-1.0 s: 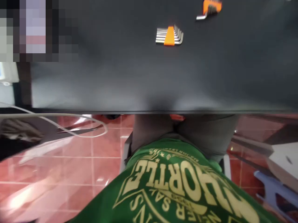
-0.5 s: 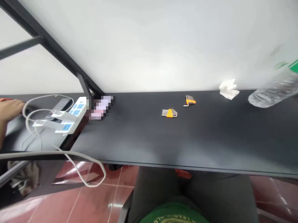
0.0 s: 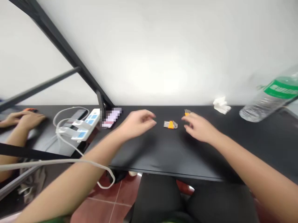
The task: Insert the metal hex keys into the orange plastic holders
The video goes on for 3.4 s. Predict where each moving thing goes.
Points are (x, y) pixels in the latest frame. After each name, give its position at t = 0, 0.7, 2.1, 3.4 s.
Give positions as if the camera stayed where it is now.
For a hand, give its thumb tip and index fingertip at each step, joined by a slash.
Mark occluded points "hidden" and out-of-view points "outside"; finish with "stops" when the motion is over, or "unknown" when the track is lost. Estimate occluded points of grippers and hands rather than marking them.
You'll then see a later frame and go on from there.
orange plastic hex key holder: (171, 125) (167, 127) (165, 127) (165, 129)
large metal hex key: (171, 130) (171, 131) (179, 132) (175, 138)
large metal hex key: hidden hidden (180, 134) (175, 137)
medium metal hex key: hidden hidden (179, 133) (174, 137)
right hand: (187, 127)/(183, 121) (172, 129)/(170, 130) (182, 130)/(184, 132) (168, 126)/(167, 128)

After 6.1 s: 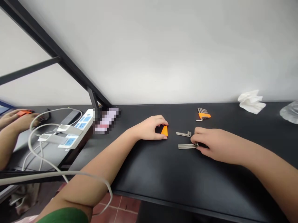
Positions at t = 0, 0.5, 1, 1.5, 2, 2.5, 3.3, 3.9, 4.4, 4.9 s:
orange plastic hex key holder: (165, 131) (165, 131) (164, 131) (165, 129) (168, 128) (170, 130) stops
large metal hex key: (188, 148) (186, 137) (188, 137) (191, 136) (182, 135) (182, 134) (172, 133) stops
large metal hex key: (187, 146) (185, 135) (187, 135) (187, 133) hidden hidden hidden (187, 133) (185, 130) (183, 132)
medium metal hex key: (186, 145) (184, 134) hidden hidden hidden hidden hidden hidden hidden hidden
left hand: (166, 139)/(169, 127) (166, 138)/(166, 127) (165, 138)/(165, 128) (166, 135)/(171, 125) (169, 135)/(174, 123) (172, 136)/(175, 124) stops
right hand: (200, 147)/(199, 148) (193, 139)/(191, 135) (197, 137)/(197, 136) (202, 138)/(203, 141) (193, 139)/(193, 142) (194, 136)/(191, 139) (190, 137)/(186, 136) (196, 136)/(196, 138) (196, 134)/(190, 135) (196, 134)/(187, 136)

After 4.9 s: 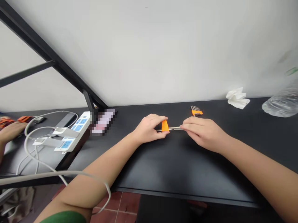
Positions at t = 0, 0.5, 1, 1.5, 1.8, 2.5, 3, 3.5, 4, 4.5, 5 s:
orange plastic hex key holder: (165, 126) (166, 128) (168, 129) (165, 126) (165, 126) (166, 126) (166, 127) (168, 130) stops
large metal hex key: (165, 130) (166, 131) (167, 133) (165, 130) (165, 130) (165, 130) (166, 131) (167, 134) stops
large metal hex key: (176, 128) (176, 129) (170, 131) (166, 128) (166, 128) (166, 128) (166, 129) (167, 132) stops
medium metal hex key: hidden hidden hidden (180, 128) (179, 128) (186, 133) (179, 125) (176, 130) (177, 130) (177, 132) (174, 131)
left hand: (167, 131)/(169, 120) (169, 133)/(172, 121) (171, 134)/(174, 122) (168, 131)/(170, 119) (168, 131)/(170, 120) (168, 132)/(170, 120) (169, 133)/(171, 120) (171, 136)/(174, 123) (171, 136)/(173, 122) (171, 140)/(175, 125) (173, 139)/(175, 123)
right hand: (187, 129)/(180, 131) (183, 130)/(178, 133) (179, 132)/(175, 134) (189, 131)/(190, 134) (188, 131)/(188, 132) (192, 132)/(193, 134) (188, 128)/(187, 131) (185, 130)/(182, 133) (187, 131)/(182, 134) (186, 132)/(182, 136) (179, 134)/(176, 133)

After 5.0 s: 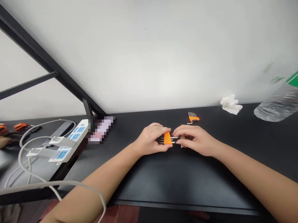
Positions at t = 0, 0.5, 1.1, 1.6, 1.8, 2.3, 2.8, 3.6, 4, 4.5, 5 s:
orange plastic hex key holder: (167, 138) (168, 138) (164, 136) (163, 135) (164, 135) (165, 138) (167, 139) (170, 135) (168, 134) stops
large metal hex key: (167, 143) (167, 143) (163, 140) (162, 139) (163, 139) (164, 141) (166, 143) (168, 140) (167, 139) stops
medium metal hex key: (173, 138) (169, 138) (164, 136) hidden hidden hidden hidden hidden hidden hidden hidden
medium metal hex key: (177, 134) (177, 134) (177, 134) (180, 134) (181, 135) (175, 135) (172, 137) (171, 134) (168, 133) hidden hidden
left hand: (172, 146)/(173, 130) (173, 146)/(175, 131) (168, 142)/(171, 128) (167, 140)/(169, 128) (167, 141)/(169, 128) (168, 144)/(171, 130) (170, 146)/(173, 133) (173, 145)/(174, 129) (170, 142)/(171, 128) stops
right hand: (177, 141)/(175, 140) (174, 140)/(171, 142) (184, 133)/(183, 135) (187, 133)/(188, 136) (188, 135)/(189, 137) (183, 137)/(182, 140) (182, 138)/(175, 142) (176, 142)/(175, 139) (180, 139)/(177, 136) (186, 136)/(186, 137) (187, 137)/(188, 139)

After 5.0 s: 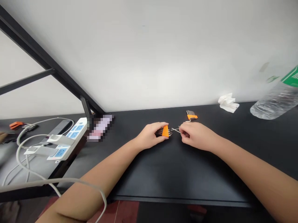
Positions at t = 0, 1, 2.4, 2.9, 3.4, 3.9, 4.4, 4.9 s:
orange plastic hex key holder: (165, 131) (167, 134) (169, 139) (167, 136) (162, 130) (163, 131) (164, 132) (166, 134)
large metal hex key: (165, 136) (166, 138) (168, 143) (166, 140) (162, 134) (163, 135) (163, 137) (166, 138)
small metal hex key: (177, 131) (175, 131) (172, 134) (168, 132) hidden hidden hidden hidden
thin metal hex key: (175, 129) (175, 129) (175, 129) (175, 129) (175, 129) (174, 130) (182, 136) (175, 130)
left hand: (167, 138)/(169, 125) (169, 141)/(171, 128) (171, 146)/(173, 131) (169, 143)/(171, 129) (164, 135)/(165, 124) (165, 137)/(166, 125) (165, 138)/(168, 126) (168, 140)/(171, 128)
right hand: (185, 135)/(186, 137) (183, 134)/(184, 137) (179, 136)/(171, 138) (178, 131)/(174, 134) (182, 130)/(181, 133) (182, 131)/(181, 135) (188, 136)/(188, 138) (180, 135)/(183, 138)

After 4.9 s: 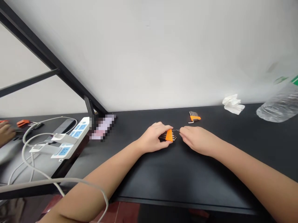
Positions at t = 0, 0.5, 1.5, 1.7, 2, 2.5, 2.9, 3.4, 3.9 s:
orange plastic hex key holder: (169, 136) (170, 137) (171, 140) (172, 141) (172, 140) (175, 145) (174, 144) (175, 144) (166, 133)
large metal hex key: (169, 140) (169, 141) (170, 144) (172, 146) (172, 145) (175, 149) (174, 148) (175, 149) (166, 137)
thin metal hex key: (178, 133) (176, 134) (177, 136) (177, 137) (178, 136) (185, 140) (183, 139) (179, 139) hidden
left hand: (171, 142)/(174, 129) (171, 143)/(175, 131) (172, 145)/(175, 132) (174, 147)/(177, 135) (175, 149)/(177, 134) (179, 155)/(181, 138) (178, 153)/(180, 136) (179, 155)/(181, 136) (168, 139)/(170, 128)
right hand: (183, 136)/(186, 140) (182, 136)/(185, 141) (182, 137)/(186, 143) (180, 138)/(185, 143) (179, 137)/(182, 141) (188, 143)/(185, 142) (185, 135)/(182, 138) (179, 137)/(182, 140) (183, 132)/(180, 132)

